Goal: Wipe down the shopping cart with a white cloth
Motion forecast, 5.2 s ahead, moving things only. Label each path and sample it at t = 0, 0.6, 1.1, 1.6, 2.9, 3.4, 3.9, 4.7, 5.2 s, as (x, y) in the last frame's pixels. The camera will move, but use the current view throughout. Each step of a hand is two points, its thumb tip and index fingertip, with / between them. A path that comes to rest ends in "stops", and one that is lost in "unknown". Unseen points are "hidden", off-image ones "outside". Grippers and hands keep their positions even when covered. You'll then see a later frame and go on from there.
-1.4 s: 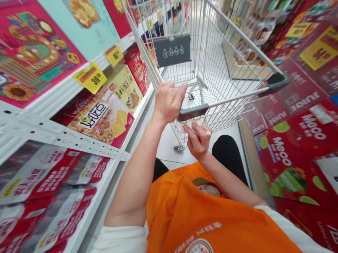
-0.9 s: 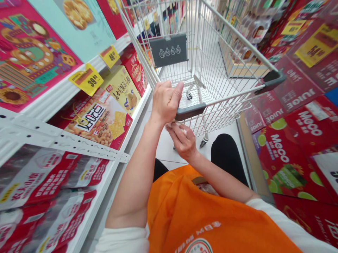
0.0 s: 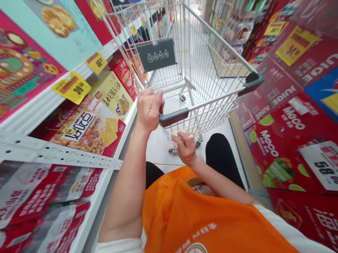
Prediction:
metal shopping cart: (185, 72) (194, 73) (195, 72) (193, 74) (188, 80) (185, 77) (180, 74) (178, 71) (176, 69)
small white cloth: (178, 136) (190, 131) (180, 131) (177, 127) (192, 123) (198, 121) (204, 120) (216, 110) (221, 109)
left hand: (161, 91)/(161, 117) (169, 92)/(164, 117) (191, 98)/(174, 119) (176, 102)/(161, 122) (164, 108)/(151, 119) (157, 105)/(149, 117) (151, 98)/(143, 110) unknown
right hand: (178, 140)/(173, 137) (186, 135)/(181, 134) (178, 138)/(171, 136) (178, 138)/(169, 138) (189, 133)/(183, 132) (197, 128)/(190, 126) (202, 124)/(196, 122) (217, 114)/(210, 111) (223, 110)/(216, 109)

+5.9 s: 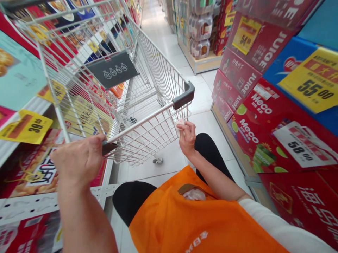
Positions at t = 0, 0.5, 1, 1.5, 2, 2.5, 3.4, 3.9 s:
metal shopping cart: (130, 91) (129, 92) (130, 91) (134, 93) (135, 92) (135, 92) (134, 90) (137, 89)
small white cloth: (182, 124) (180, 124) (186, 122) (186, 122) (182, 122) (175, 126) (156, 139) (147, 147)
left hand: (97, 137)/(101, 139) (99, 135)/(100, 147) (102, 136)/(100, 146) (112, 129)/(111, 140) (115, 123)/(114, 137) (128, 116)/(123, 132) (147, 116)/(134, 131) (153, 111)/(141, 126)
right hand: (182, 127)/(178, 125) (181, 128)/(177, 124) (186, 125)/(182, 123) (188, 124)/(185, 122) (183, 125)/(179, 123) (176, 129)/(171, 127) (157, 144)/(151, 141) (152, 148)/(145, 147)

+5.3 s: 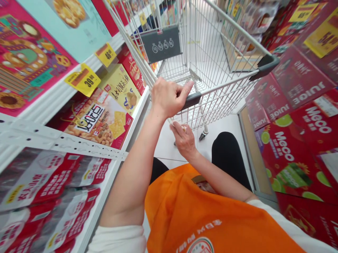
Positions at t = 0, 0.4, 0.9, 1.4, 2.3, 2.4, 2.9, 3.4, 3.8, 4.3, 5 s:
metal shopping cart: (193, 60) (191, 61) (192, 64) (191, 66) (191, 69) (190, 67) (190, 71) (191, 73) (192, 73) (195, 73) (192, 72)
small white cloth: (175, 126) (188, 126) (186, 130) (185, 129) (177, 131) (179, 131) (185, 135) (185, 129) (190, 128) stops
left hand: (195, 82)/(179, 102) (193, 82)/(180, 103) (194, 82)/(181, 102) (195, 81)/(182, 102) (195, 81)/(183, 102) (196, 81)/(183, 102) (193, 85)/(179, 105) (182, 96)/(165, 113) (207, 96)/(191, 104) (208, 103)/(189, 103) (194, 111)/(178, 107)
right hand: (175, 132)/(169, 125) (187, 133)/(181, 128) (185, 134)/(180, 131) (185, 138)/(179, 134) (176, 135)/(171, 131) (180, 139)/(175, 134) (184, 140)/(179, 135) (184, 137)/(180, 133) (185, 137)/(179, 134) (188, 135)/(181, 132) (188, 135)/(182, 130)

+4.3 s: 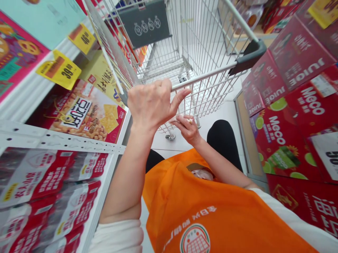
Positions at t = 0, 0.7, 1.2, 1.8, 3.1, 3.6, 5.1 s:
metal shopping cart: (172, 53) (169, 52) (165, 55) (159, 51) (153, 55) (153, 53) (161, 45)
small white cloth: (178, 119) (178, 117) (181, 118) (184, 110) (189, 106) (194, 107) (207, 101)
left hand: (188, 90)/(172, 91) (174, 100)/(160, 96) (169, 101)/(156, 95) (151, 94)/(144, 94) (130, 91)/(114, 101) (130, 89)/(114, 101) (125, 92)/(113, 100)
right hand: (178, 126)/(170, 123) (178, 126)/(171, 121) (181, 125)/(175, 122) (184, 119)/(178, 114) (189, 113)/(184, 109) (194, 113)/(188, 110) (208, 103)/(203, 102)

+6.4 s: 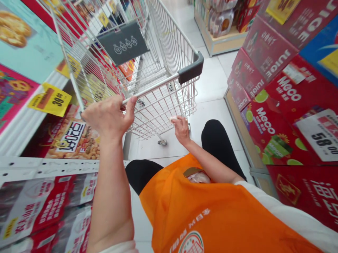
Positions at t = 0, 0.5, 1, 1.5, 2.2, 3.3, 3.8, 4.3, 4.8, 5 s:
metal shopping cart: (140, 67) (145, 66) (148, 65) (150, 65) (148, 66) (145, 66) (145, 65) (139, 68) stops
small white cloth: (175, 119) (165, 126) (183, 118) (197, 110) (184, 116) (178, 117) (154, 124) (163, 133) (163, 132) (159, 132)
left hand: (135, 97)/(122, 113) (146, 93)/(138, 106) (155, 91)/(148, 102) (137, 102)/(129, 110) (123, 90)/(120, 113) (143, 76)/(141, 96) (146, 75)/(143, 96) (143, 79)/(142, 98) (145, 80)/(146, 99) (145, 79)/(142, 99)
right hand: (176, 123)/(171, 122) (168, 129)/(163, 128) (182, 120)/(179, 118) (197, 113)/(193, 110) (184, 119)/(181, 116) (178, 119)/(175, 116) (153, 129)/(149, 129) (164, 136)/(159, 133) (164, 137)/(159, 133) (160, 137)/(155, 134)

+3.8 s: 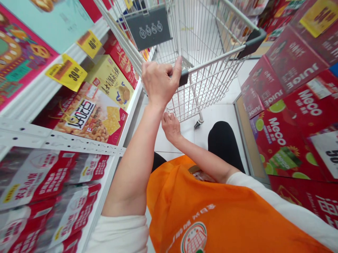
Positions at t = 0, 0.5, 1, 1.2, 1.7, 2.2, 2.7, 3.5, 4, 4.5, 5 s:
metal shopping cart: (185, 48) (180, 49) (180, 49) (180, 49) (181, 51) (185, 51) (188, 49) (191, 47) stops
small white cloth: (167, 115) (175, 125) (174, 124) (170, 123) (188, 120) (201, 110) (181, 120) (205, 109) (209, 107) (211, 105) (207, 108)
left hand: (183, 59)/(172, 81) (180, 62)/(172, 82) (181, 64)/(175, 84) (182, 63)/(172, 84) (175, 64)/(163, 86) (173, 65)/(160, 87) (169, 67)/(156, 89) (167, 68)/(155, 91) (165, 68)/(152, 92) (162, 71)/(151, 91) (158, 71)/(150, 92)
right hand: (166, 119)/(161, 118) (176, 128)/(171, 125) (175, 129)/(170, 125) (170, 129)/(166, 125) (189, 123)/(184, 121) (201, 114)/(199, 111) (183, 123)/(178, 122) (206, 112)/(202, 110) (212, 108)/(208, 107) (212, 107)/(208, 106) (209, 110)/(205, 109)

